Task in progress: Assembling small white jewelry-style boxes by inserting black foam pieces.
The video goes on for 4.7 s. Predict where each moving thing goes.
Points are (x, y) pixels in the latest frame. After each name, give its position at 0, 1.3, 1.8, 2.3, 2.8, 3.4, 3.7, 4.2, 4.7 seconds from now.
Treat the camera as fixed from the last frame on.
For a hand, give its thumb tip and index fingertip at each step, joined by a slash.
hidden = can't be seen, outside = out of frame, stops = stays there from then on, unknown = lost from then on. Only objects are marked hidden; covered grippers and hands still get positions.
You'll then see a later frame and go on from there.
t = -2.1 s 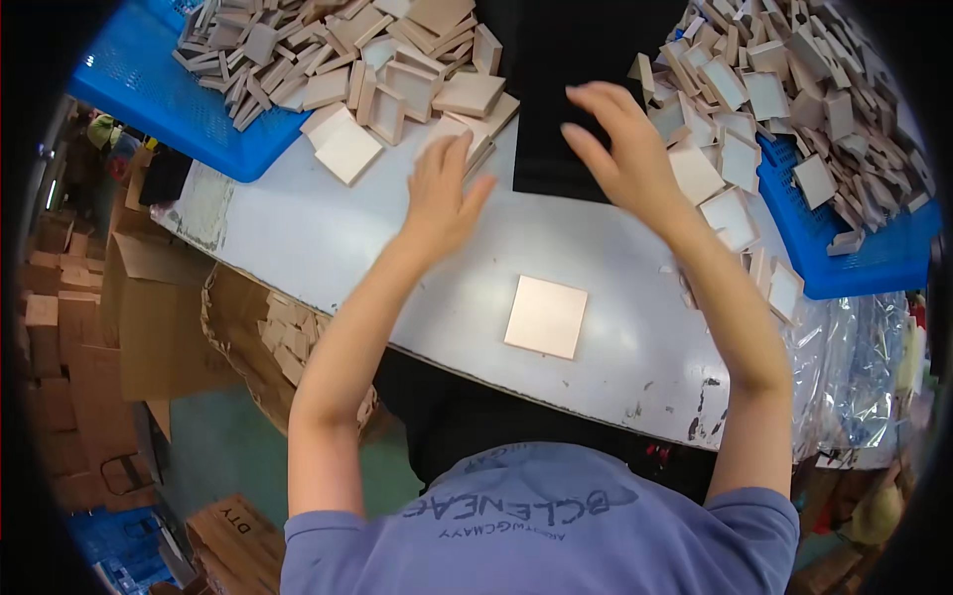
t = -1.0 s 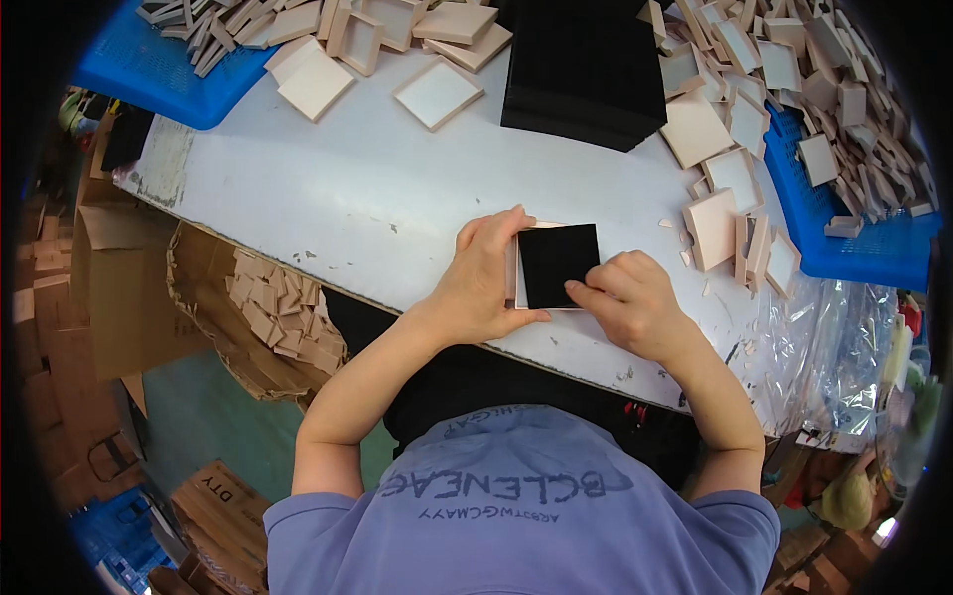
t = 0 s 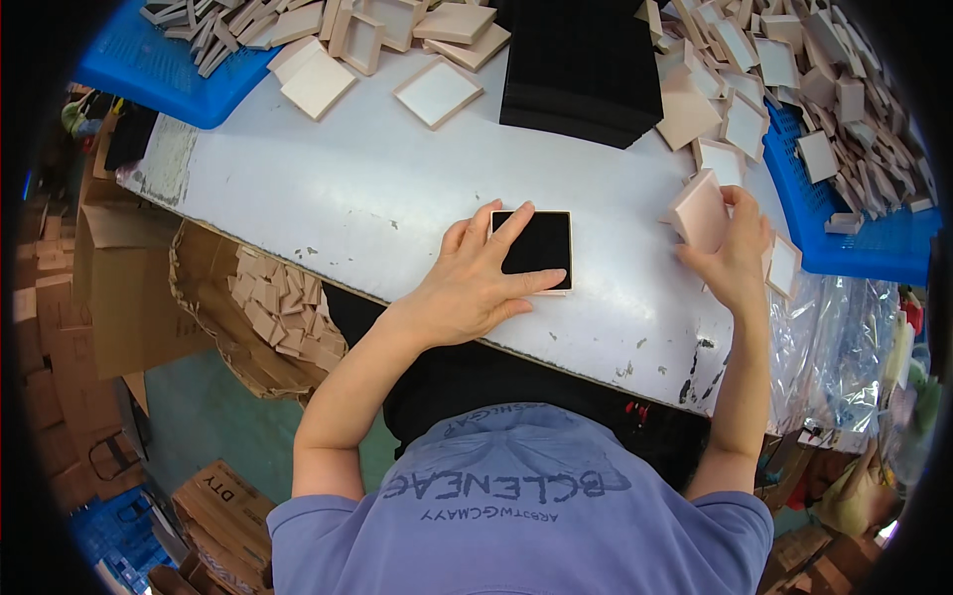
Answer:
pale pink box base: (532, 251) (526, 263) (527, 264) (526, 264) (521, 265) (520, 269) (523, 273) (523, 272) (537, 276)
pale pink box lid: (700, 213) (529, 258) (529, 259) (528, 259) (523, 260) (530, 264) (533, 267) (531, 267) (537, 272)
left hand: (520, 298)/(556, 278) (520, 307)/(532, 236) (513, 305)/(533, 249) (505, 306)/(533, 252) (507, 304)/(535, 258) (510, 299)/(523, 214) (511, 303)/(531, 224) (513, 308)/(541, 249) (470, 168)/(456, 121)
right hand: (688, 247)/(722, 191) (536, 316)/(516, 271) (534, 314)/(522, 279) (530, 312)/(521, 281) (522, 312)/(523, 275) (524, 304)/(531, 212) (522, 310)/(532, 236) (523, 314)/(528, 224) (610, 75)/(618, 27)

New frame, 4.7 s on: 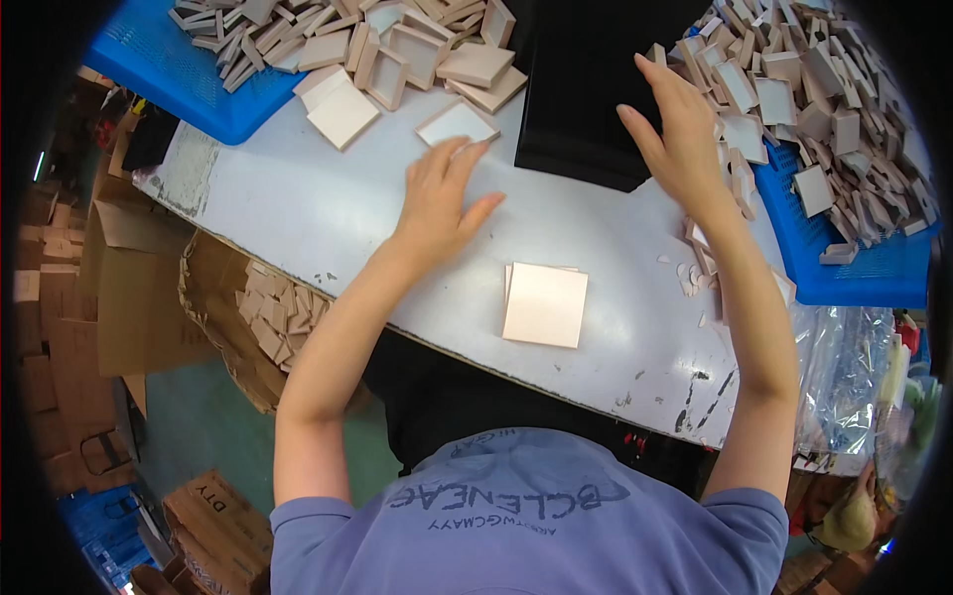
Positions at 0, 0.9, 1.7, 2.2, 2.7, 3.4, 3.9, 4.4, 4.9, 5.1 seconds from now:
closed pale pink box: (508, 286) hidden hidden hidden (407, 322) hidden hidden hidden hidden hidden
pale pink box base: (545, 309) hidden hidden hidden (401, 317) hidden hidden hidden hidden hidden
pale pink box lid: (545, 305) hidden hidden hidden (398, 314) hidden hidden hidden hidden hidden
pale pink box base: (457, 128) (545, 308) (542, 302) (536, 307) (392, 312) hidden hidden hidden hidden hidden
pale pink box lid: (713, 219) (713, 219) (569, 258) (542, 303) (388, 310) hidden hidden hidden hidden hidden
pale pink box base: hidden hidden hidden hidden hidden hidden hidden hidden (342, 50) (367, 93)
pale pink box base: (475, 64) (475, 64) (475, 64) (475, 64) (475, 64) (475, 64) (470, 62) (485, 82) (500, 102) (500, 102)
stack of black foam squares: (581, 131) (581, 131) (581, 131) (581, 131) (581, 131) (581, 130) (598, 138) (632, 127) (620, 126) (620, 129)
left hand: (486, 205)/(475, 160) (546, 353)/(532, 275) (537, 349)/(520, 251) (521, 346)/(555, 290) (413, 343)/(358, 308) (413, 126)/(383, 81) (518, 119)/(521, 78) (527, 85)/(515, 39) (388, 103)/(364, 80) (404, 115)/(387, 87)
right hand: (619, 121)/(628, 75) (578, 350)/(564, 334) (614, 239)/(605, 234) (550, 336)/(571, 259) (537, 188)/(534, 112) (573, 166)/(563, 114) (574, 181)/(559, 126) (609, 161)/(607, 105) (604, 156)/(612, 107) (609, 159)/(620, 107)

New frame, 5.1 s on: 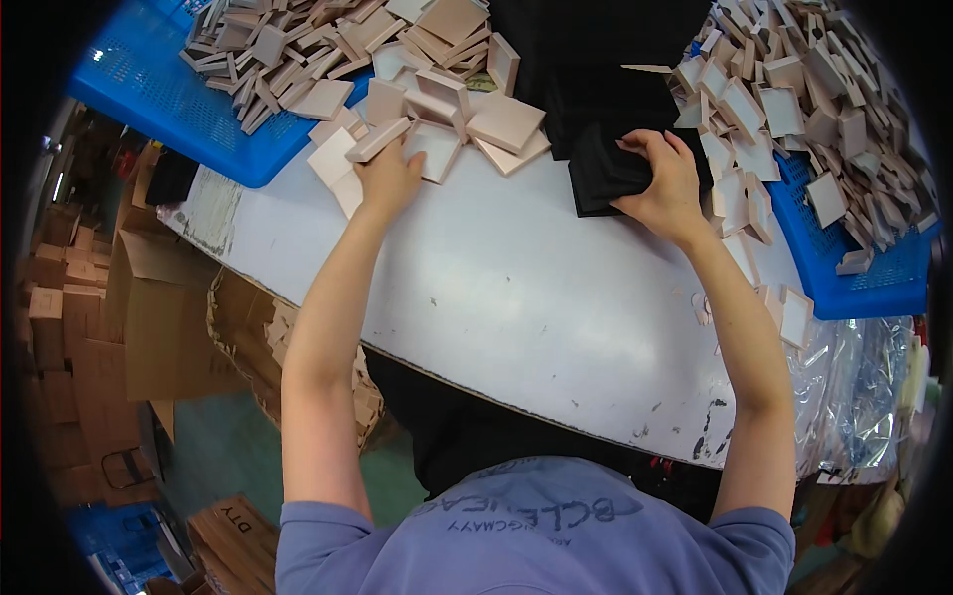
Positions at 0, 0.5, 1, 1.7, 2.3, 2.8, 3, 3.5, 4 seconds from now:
pale pink box base: (432, 152) (440, 187) (450, 239) (604, 403) (571, 347) (574, 348) (573, 352) stops
black foam square: hidden hidden hidden (619, 174) (576, 336) (574, 347) (573, 350) hidden hidden
pale pink box lid: hidden hidden hidden (723, 206) (723, 206) (766, 213) (652, 302) (572, 355) (571, 356)
pale pink box base: (432, 109) (445, 151) (492, 230) (518, 254) stops
pale pink box base: (378, 140) (402, 175) (421, 192) stops
stack of black foam squares: (625, 167) (624, 174) (614, 175) (621, 199) stops
left hand: (417, 157)/(399, 130) (454, 206)/(436, 177) (467, 270)/(455, 251) (580, 427)/(594, 389) (571, 380)/(550, 294) (572, 388)/(579, 329) (565, 386)/(555, 318) (562, 388)/(548, 310) (560, 391)/(556, 317)
right hand: (619, 193)/(626, 140) (612, 204)/(614, 147) (596, 198)/(615, 146) (613, 193)/(605, 166) (583, 374)/(578, 361) (773, 233)/(794, 222) (690, 289)/(687, 267) (572, 378)/(576, 321) (565, 399)/(567, 332)

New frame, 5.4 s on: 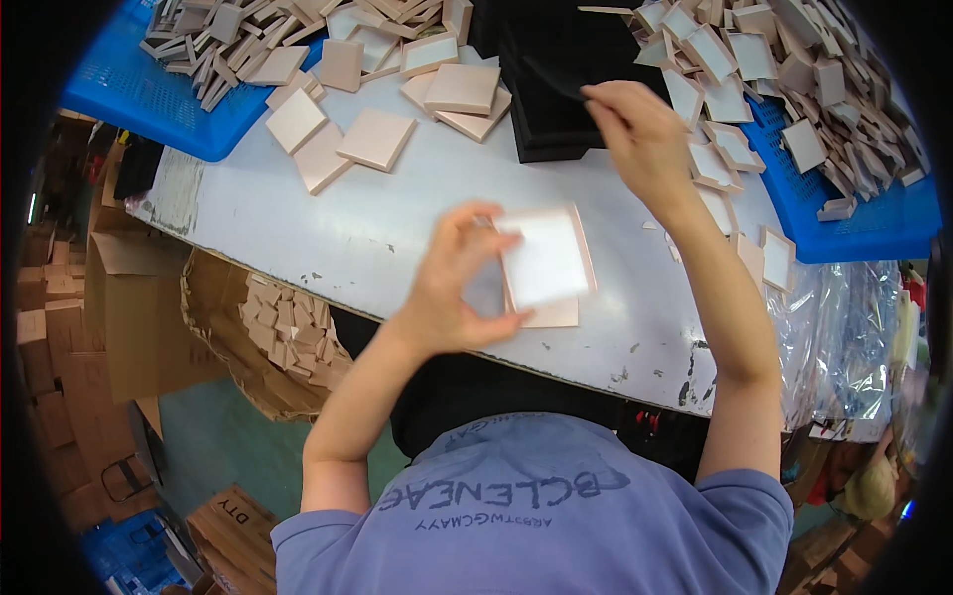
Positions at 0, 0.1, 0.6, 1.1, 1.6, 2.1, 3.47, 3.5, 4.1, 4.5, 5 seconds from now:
pale pink box base: (545, 257) (546, 283) (544, 285) (550, 294) (537, 298) (547, 296) hidden hidden hidden hidden hidden
black foam square: (558, 80) (577, 106) (544, 284) (552, 294) hidden hidden hidden hidden hidden hidden hidden
pale pink box lid: (712, 165) (712, 165) (712, 165) (630, 223) (538, 294) (547, 291) hidden hidden hidden hidden hidden
pale pink box base: (377, 140) (377, 140) (377, 140) (377, 140) (377, 140) (371, 142) (554, 296) stops
black foam square: hidden hidden hidden hidden hidden hidden (558, 297) (559, 297) (550, 321) hidden hidden
pale pink box lid: (715, 210) (715, 210) (715, 210) (715, 210) (715, 210) (715, 210) (700, 201) (703, 202) (553, 273) (549, 287) (551, 290)
left hand: (517, 303)/(514, 233) (523, 329)/(524, 269) (519, 328)/(505, 246) (533, 344)/(535, 278) (535, 346)/(541, 268) (432, 135)/(393, 87) (552, 345)/(560, 286) (552, 344)/(560, 285) (543, 342)/(518, 245) (539, 351)/(552, 266) (466, 118)/(496, 58)
right hand: (591, 116)/(586, 102) (611, 157)/(606, 142) (601, 283)/(588, 255) (667, 203)/(657, 188) (544, 314)/(552, 242) (573, 136)/(575, 96) (683, 223)/(692, 214) (689, 221)/(699, 215) (577, 292)/(574, 240) (568, 324)/(564, 272) (564, 133)/(565, 125)

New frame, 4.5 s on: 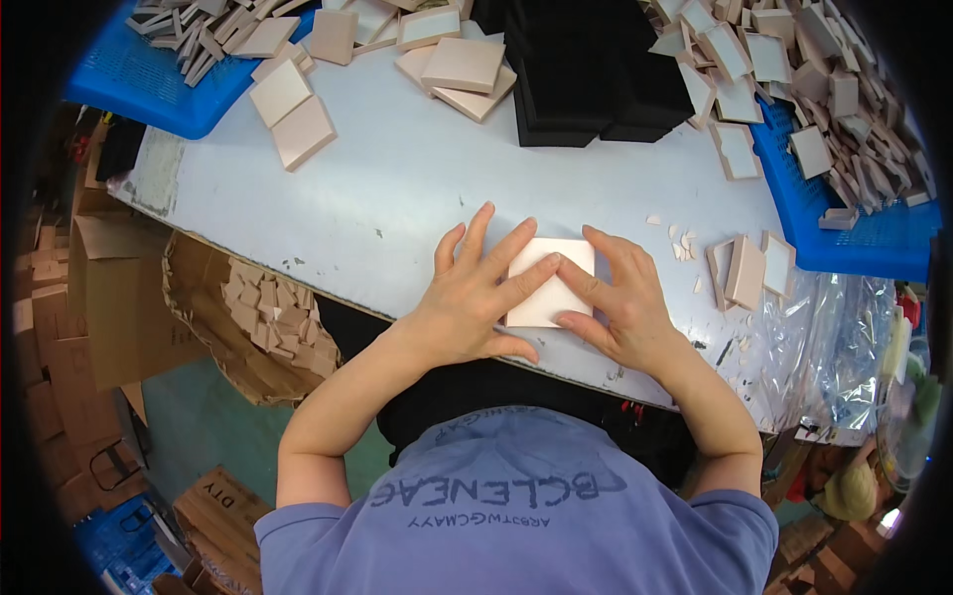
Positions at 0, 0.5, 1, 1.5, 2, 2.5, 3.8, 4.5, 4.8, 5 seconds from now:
pale pink box base: (463, 64) (472, 61) (508, 207) (557, 279) (557, 282) (541, 276) hidden hidden hidden hidden
black foam square: hidden (560, 96) (578, 74) (559, 273) (558, 278) hidden hidden hidden hidden hidden
pale pink box lid: (744, 272) (744, 272) (744, 272) (744, 272) (746, 267) (547, 271) hidden hidden hidden hidden
pale pink box base: (481, 98) (481, 98) (475, 111) (460, 124) (460, 124) (460, 124) (460, 124) (466, 168) (504, 232) (517, 238)
black foam square: hidden hidden hidden hidden hidden hidden (593, 94) (578, 87) (534, 221) (520, 238)
left hand: (533, 345)/(552, 258) (466, 97)/(502, 36) (512, 270)/(467, 150) (539, 322)/(522, 207) (549, 331)/(557, 266) (533, 326)/(503, 219) (322, 280)/(273, 260) (489, 203)/(468, 124) (499, 271)/(472, 183) (509, 283)/(484, 185)
right hand: (565, 319)/(565, 265) (571, 119)/(573, 110) (614, 107)/(612, 93) (581, 327)/(565, 305) (743, 298)/(763, 241) (555, 319)/(540, 245) (584, 136)/(587, 109) (610, 115)/(609, 109) (574, 254)/(567, 242) (549, 285)/(536, 269)

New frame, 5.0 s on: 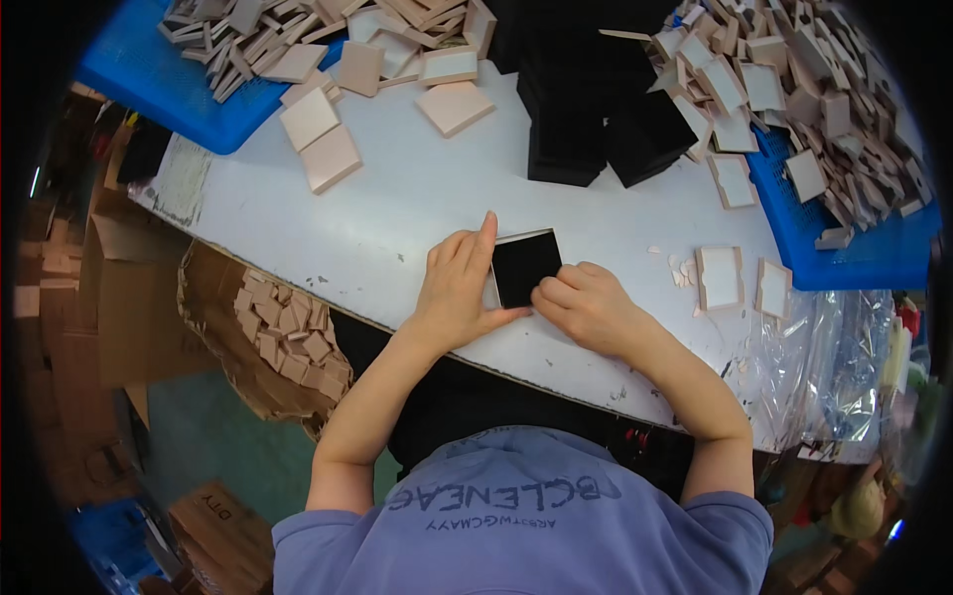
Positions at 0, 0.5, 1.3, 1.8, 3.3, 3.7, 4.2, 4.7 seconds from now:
pale pink box base: (524, 269) (528, 279) (520, 294) (518, 279) stops
black foam square: (527, 269) (529, 280) (521, 294) (518, 274) stops
pale pink box lid: (719, 277) (718, 274) (657, 254) (631, 284) (657, 301) (653, 298) (640, 299) (618, 291)
left hand: (517, 311)/(495, 219) (518, 324)/(534, 268) (502, 327)/(539, 319) (567, 327)/(581, 284) (554, 344)/(585, 330) (565, 329)/(591, 313) (561, 335)/(584, 319) (519, 316)/(520, 250)
right hand: (554, 313)/(542, 298) (698, 293)/(717, 293) (660, 309)/(682, 307) (621, 346)/(644, 346) (646, 392)/(654, 371) (643, 391)/(648, 367) (630, 372)/(648, 364) (645, 316)/(654, 316)

